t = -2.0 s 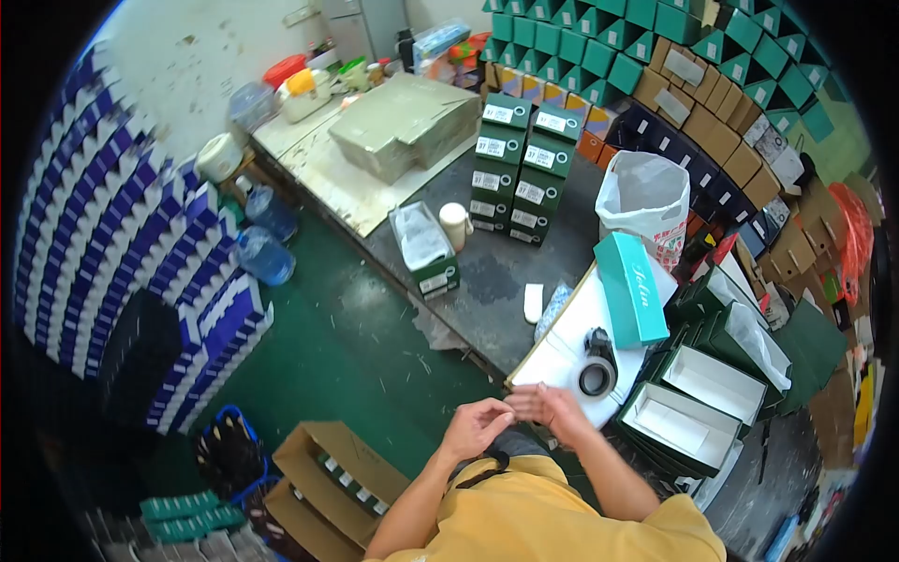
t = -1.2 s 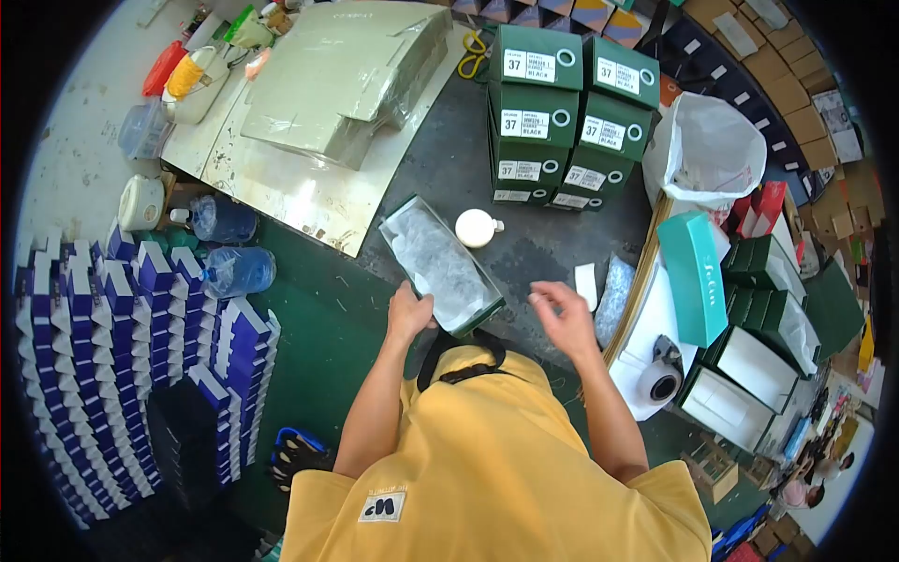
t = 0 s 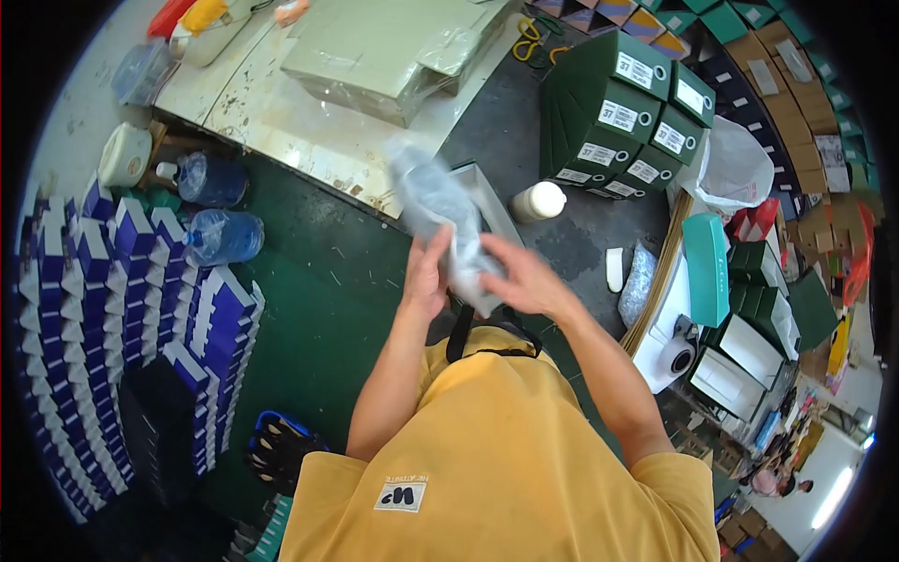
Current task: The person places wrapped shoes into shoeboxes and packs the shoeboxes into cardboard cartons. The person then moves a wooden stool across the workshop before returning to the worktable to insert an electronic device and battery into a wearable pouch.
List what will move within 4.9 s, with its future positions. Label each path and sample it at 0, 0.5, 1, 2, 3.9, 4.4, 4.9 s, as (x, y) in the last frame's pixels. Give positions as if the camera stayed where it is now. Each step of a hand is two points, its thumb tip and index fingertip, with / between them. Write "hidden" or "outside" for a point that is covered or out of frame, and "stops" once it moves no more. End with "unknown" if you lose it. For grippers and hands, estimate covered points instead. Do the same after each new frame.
open green shoebox: (487, 218) (487, 218) (496, 232) (508, 252) hidden hidden hidden
shoe in white wrapping bag: (442, 221) (358, 282) (460, 255) (514, 238) hidden hidden hidden
bunch of black insoles: (473, 235) (471, 222) (502, 220) (634, 328) (662, 535) (693, 536) (728, 533)
left hand: (439, 227)/(447, 217) (339, 275)/(353, 267) (438, 240)/(437, 226) (506, 265)/(500, 245) (684, 499)/(682, 495) (682, 531)/(679, 531) (708, 508)/(706, 511)
right hand: (481, 280)/(474, 242) (480, 265)/(501, 238) (512, 273)/(533, 231) (630, 366)/(620, 335) (662, 537)/(659, 537) (694, 537)/(692, 536) (729, 534)/(728, 533)

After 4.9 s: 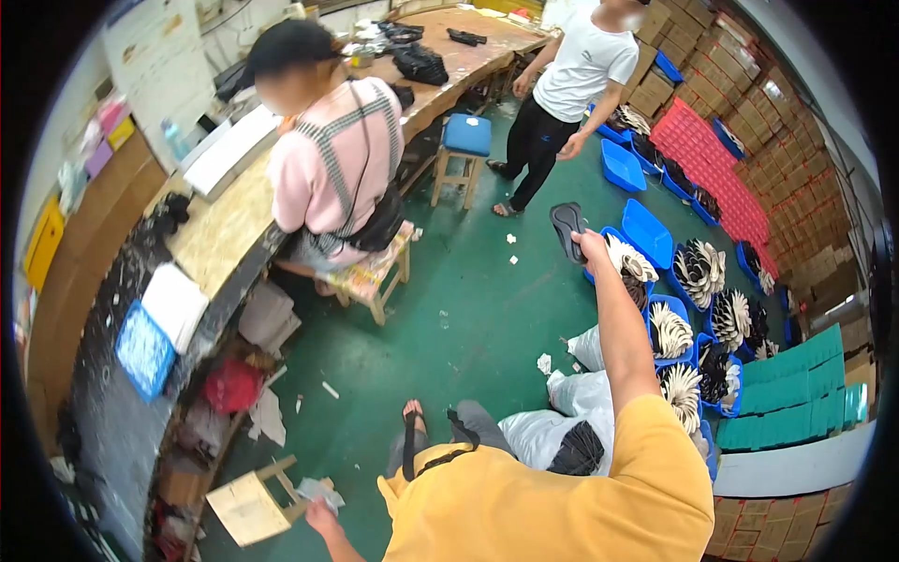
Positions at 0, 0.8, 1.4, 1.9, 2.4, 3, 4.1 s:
small white tag: outside (389, 442) outside outside hidden hidden (135, 512)
left hand: (319, 496)/(324, 503) (376, 440)/(377, 441) outside outside outside outside (132, 513)/(134, 511)
right hand: (570, 232)/(572, 228) (523, 182)/(524, 186) (324, 508)/(319, 505) (291, 516)/(294, 513) outside outside outside

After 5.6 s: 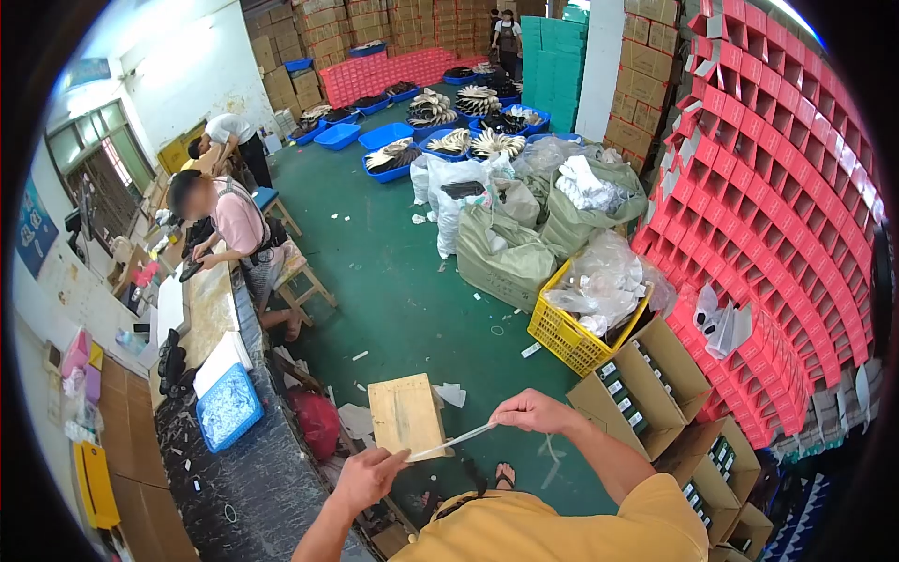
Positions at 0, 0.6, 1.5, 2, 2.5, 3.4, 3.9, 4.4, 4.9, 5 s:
long white string: (475, 433) (487, 420) (446, 441) (482, 421) hidden hidden hidden hidden hidden hidden
plain wooden stool: (407, 417) (407, 417) (407, 417) (407, 417) (407, 417) (407, 417) (407, 417) (410, 431) (383, 229) (384, 188)
left hand: (395, 466)/(406, 455) (410, 427)/(422, 441) (455, 449)/(453, 461) (428, 470)/(425, 462) (372, 514)/(371, 509) (456, 533)/(445, 527) (488, 561)/(495, 560) (419, 420)/(415, 429) (344, 327)/(347, 331) (334, 294)/(337, 300)
right hand: (497, 420)/(489, 425) (441, 447)/(430, 446) (453, 435)/(449, 443) (510, 397)/(508, 403) (526, 398)/(527, 401) (433, 428)/(433, 433) (442, 394)/(453, 382) (388, 375)/(399, 372) (375, 186)/(383, 190) (374, 150)/(383, 155)

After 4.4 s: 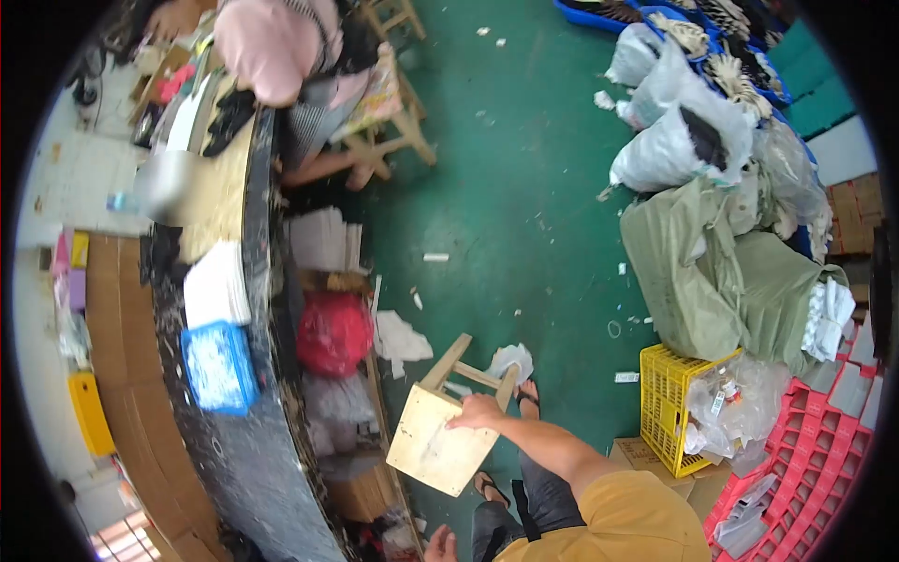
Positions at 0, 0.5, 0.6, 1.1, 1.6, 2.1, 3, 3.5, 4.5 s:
plain wooden stool: (444, 436) (590, 118) (633, 24) outside outside outside outside outside hidden
left hand: (450, 539)/(442, 530) (409, 351)/(414, 352) (412, 273)/(417, 276) outside (444, 25)/(444, 32) outside outside outside (690, 376)/(660, 399)
right hand: (448, 428)/(467, 410) (648, 106)/(653, 122) (699, 19)/(704, 44) unknown

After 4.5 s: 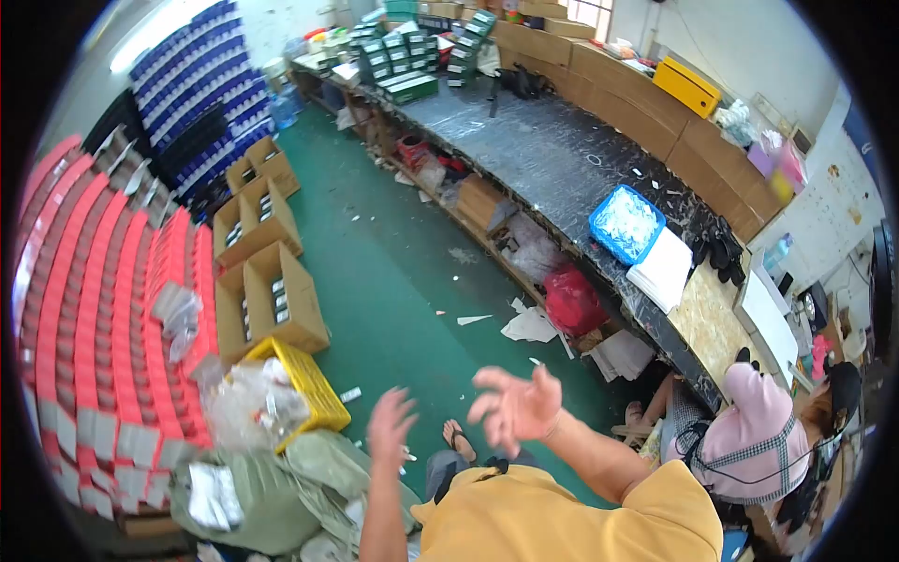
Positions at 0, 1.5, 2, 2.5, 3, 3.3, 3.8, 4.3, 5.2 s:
black cap with attached camera: (531, 83) (531, 83) (528, 79) (502, 84) (487, 111) (505, 142) (503, 170) (493, 129) (493, 129)
black waist pouch with strap: (508, 80) (508, 80) (508, 80) (511, 83) (480, 103) (461, 113) (460, 109) (460, 109) (466, 105)
left hand: (400, 410)/(403, 392) (351, 132)/(349, 135) (382, 115)/(381, 119) (510, 71)/(508, 69) (464, 92)/(470, 91) (445, 102)/(446, 101) (458, 98)/(456, 89) (454, 89)/(454, 95) (461, 96)/(462, 89)
right hand: (545, 361)/(470, 380) (434, 95)/(435, 102) (513, 72)/(525, 69) (502, 67)/(506, 72) (493, 88)/(498, 97) (516, 122)/(517, 126) (513, 148)/(515, 158) (465, 99)/(472, 104) (475, 90)/(478, 90)

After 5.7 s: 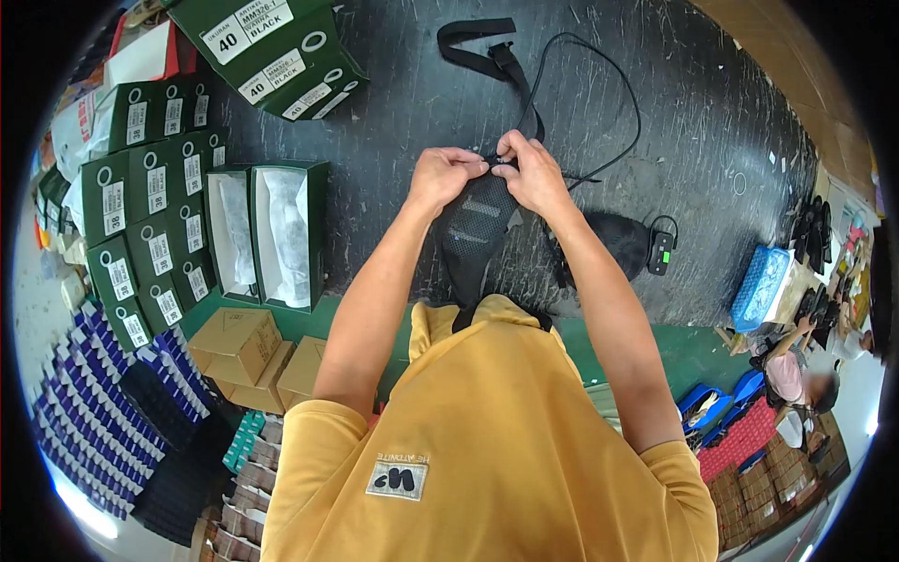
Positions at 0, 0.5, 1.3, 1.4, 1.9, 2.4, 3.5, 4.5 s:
black waist pouch with strap: (479, 225) (481, 234) (489, 228) (490, 233) (496, 245) (501, 245) (500, 232) (484, 272)
left hand: (481, 169)/(480, 162) (478, 174)/(486, 163) (434, 289)/(436, 282) (441, 257)/(448, 246) (467, 248)/(472, 216) (449, 232)/(456, 217) (492, 258)/(506, 198) (519, 197)/(500, 186)
right hand: (501, 169)/(505, 151) (513, 180)/(513, 167) (521, 199)/(517, 181) (488, 246)/(476, 227) (509, 254)/(496, 244) (536, 263)/(535, 259) (528, 231)/(539, 200) (521, 258)/(522, 245)

